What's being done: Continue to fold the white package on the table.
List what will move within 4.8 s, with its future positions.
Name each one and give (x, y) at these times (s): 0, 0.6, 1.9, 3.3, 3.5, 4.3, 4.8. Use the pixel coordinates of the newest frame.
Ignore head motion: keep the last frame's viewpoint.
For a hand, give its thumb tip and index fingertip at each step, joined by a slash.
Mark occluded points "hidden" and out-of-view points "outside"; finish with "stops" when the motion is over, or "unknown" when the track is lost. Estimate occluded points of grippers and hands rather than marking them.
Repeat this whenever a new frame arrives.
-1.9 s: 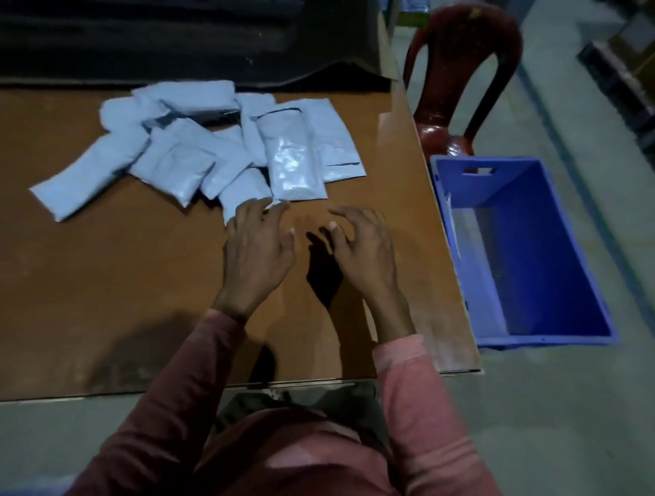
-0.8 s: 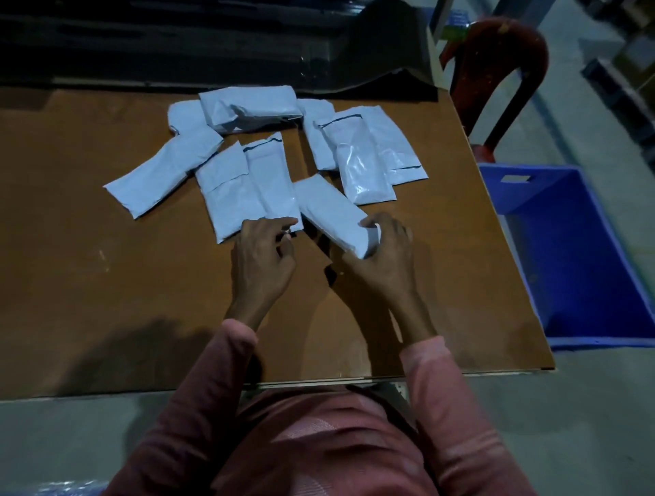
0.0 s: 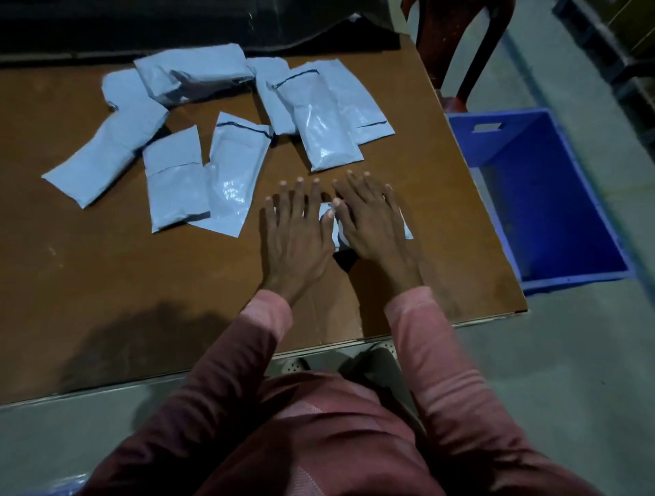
left hand: (328, 212)/(313, 183) (325, 214)/(311, 191) (325, 211)/(312, 188) (322, 242)/(320, 214) (317, 262)/(315, 233) (310, 246)/(303, 206) (330, 222)/(330, 187)
right hand: (342, 201)/(339, 185) (347, 204)/(342, 190) (332, 196)/(324, 167) (340, 235)/(334, 213) (351, 250)/(348, 229) (361, 240)/(353, 187) (380, 235)/(390, 204)

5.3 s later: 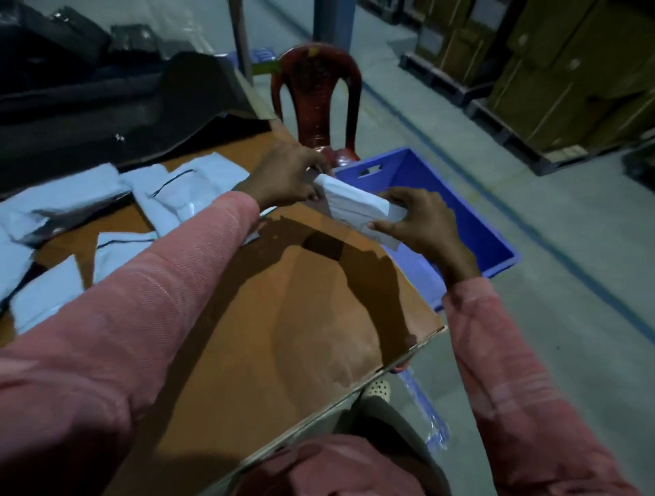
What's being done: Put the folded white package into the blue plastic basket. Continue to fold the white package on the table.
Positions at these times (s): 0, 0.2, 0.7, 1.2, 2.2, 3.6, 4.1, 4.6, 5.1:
white plastic mailer package: (356, 208) (399, 182) (406, 198) (385, 218) (379, 209) (395, 195) (395, 206) hidden hidden
glossy white package with black strip: (194, 199) (194, 199) (194, 199) (194, 199) (194, 199) (194, 199) (194, 199) (200, 214) (205, 246)
left hand: (315, 199)/(326, 176) (364, 170)/(377, 157) (380, 193)/(392, 195) (376, 207)/(370, 211) (393, 258)/(366, 220) (409, 231)/(388, 217) (321, 254)/(301, 232) (194, 330)/(173, 304) (188, 313)/(170, 287)
right hand: (366, 223)/(379, 199) (413, 199)/(420, 180) (409, 220)/(414, 215) (388, 228)/(385, 230) (383, 208)/(373, 220) (412, 200)/(400, 205) (343, 226)/(336, 224) (204, 268)/(218, 239) (234, 286)/(226, 245)

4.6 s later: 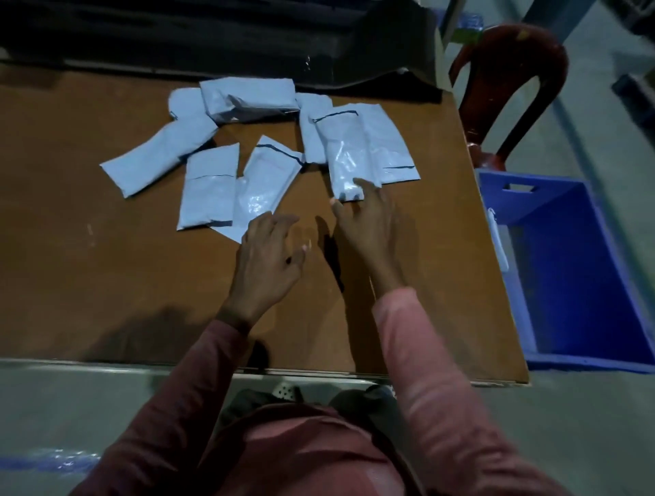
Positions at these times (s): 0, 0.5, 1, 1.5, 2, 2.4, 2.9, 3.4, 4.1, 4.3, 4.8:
glossy white package with black strip: (346, 153) (337, 184) (338, 236) (336, 239) (334, 243) (337, 245) (338, 239) (340, 244) (336, 236) stops
left hand: (303, 247)/(297, 218) (305, 232)/(302, 203) (337, 226)/(333, 200) (331, 234)/(330, 203) (331, 235)/(330, 209) (331, 238)/(331, 210) (328, 208)/(329, 186) (330, 213)/(332, 188) (325, 261)/(322, 239) (324, 259)/(319, 237) (315, 225)/(311, 199)
right hand: (332, 201)/(353, 182) (348, 229)/(360, 191) (356, 224)/(360, 204) (350, 234)/(357, 211) (349, 235)/(356, 214) (351, 237)/(358, 215) (361, 213)/(369, 196) (363, 214)/(371, 194) (354, 261)/(355, 242) (352, 272)/(355, 247) (351, 226)/(363, 212)

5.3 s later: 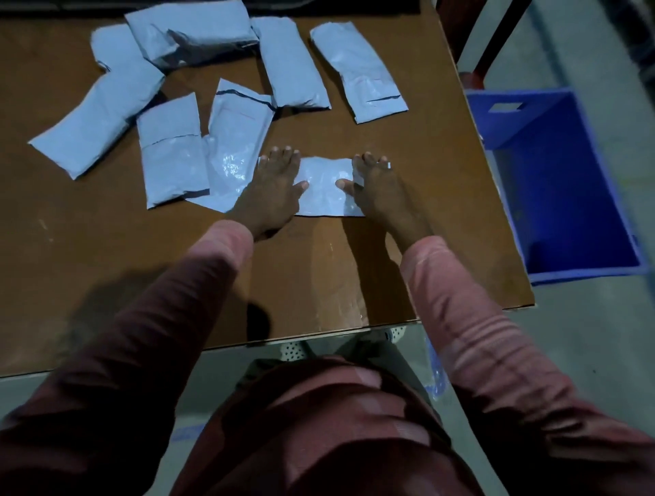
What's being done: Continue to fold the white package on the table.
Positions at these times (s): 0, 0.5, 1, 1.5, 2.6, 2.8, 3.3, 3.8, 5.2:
glossy white package with black strip: (325, 187) (335, 157) (331, 195) stops
left hand: (302, 183)/(292, 150) (289, 163)/(296, 149) (320, 227)/(318, 195) (320, 214)/(316, 193) (330, 210)/(337, 174) (328, 209)/(337, 172) (317, 178)/(317, 155) (347, 177)/(333, 146) (304, 205)/(290, 159)
right hand: (341, 183)/(358, 153) (379, 173)/(370, 153) (350, 220)/(354, 200) (354, 220)/(356, 203) (367, 197)/(366, 171) (356, 195)/(364, 171) (357, 196)/(363, 170) (360, 195)/(365, 171) (353, 215)/(360, 159)

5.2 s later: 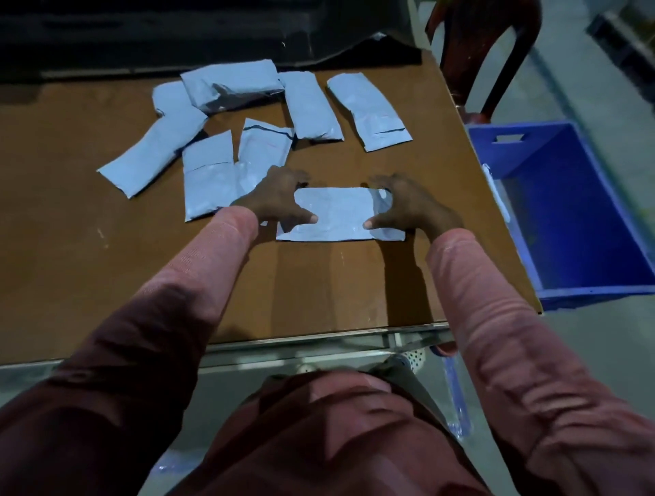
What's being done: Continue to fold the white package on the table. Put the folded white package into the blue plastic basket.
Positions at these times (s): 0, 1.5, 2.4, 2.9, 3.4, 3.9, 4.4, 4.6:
glossy white package with black strip: (341, 214) (539, 183) (500, 193) (493, 198) (505, 187) hidden hidden hidden
left hand: (319, 218)/(308, 181) (509, 157)/(523, 162) (507, 195)/(497, 199) (499, 203)/(492, 205) (507, 200)/(496, 178) (483, 163)/(481, 143) (284, 207)/(260, 189) (263, 223)/(265, 205)
right hand: (362, 227)/(369, 180) (544, 209)/(544, 204) (509, 200)/(499, 201) (511, 202)/(493, 210) (526, 193)/(511, 201) (514, 148)/(504, 145) (318, 174)/(313, 167) (308, 179)/(304, 172)

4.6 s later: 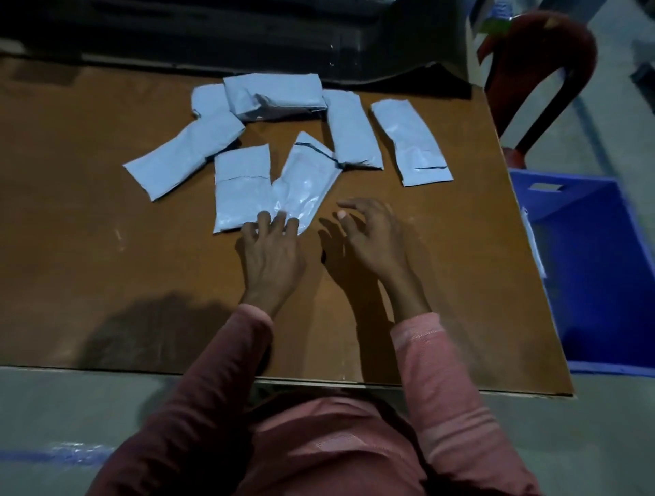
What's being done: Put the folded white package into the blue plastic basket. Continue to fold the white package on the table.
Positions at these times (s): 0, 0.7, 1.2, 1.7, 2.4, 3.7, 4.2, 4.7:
flat white package with black strip: (304, 182) (356, 255) (356, 254) (354, 253) (355, 256) (372, 225) (361, 274) (362, 272)
left hand: (286, 248)/(291, 228) (350, 257)/(350, 227) (350, 259)/(350, 228) (350, 259)/(350, 230) (339, 262)/(334, 230) (332, 224)/(337, 213) (340, 314)/(348, 269) (346, 294)/(347, 264)
right hand: (344, 213)/(339, 203) (367, 262)/(371, 235) (365, 262)/(371, 235) (365, 262)/(371, 234) (361, 262)/(367, 233) (398, 233)/(394, 214) (369, 306)/(377, 280) (378, 293)/(380, 282)

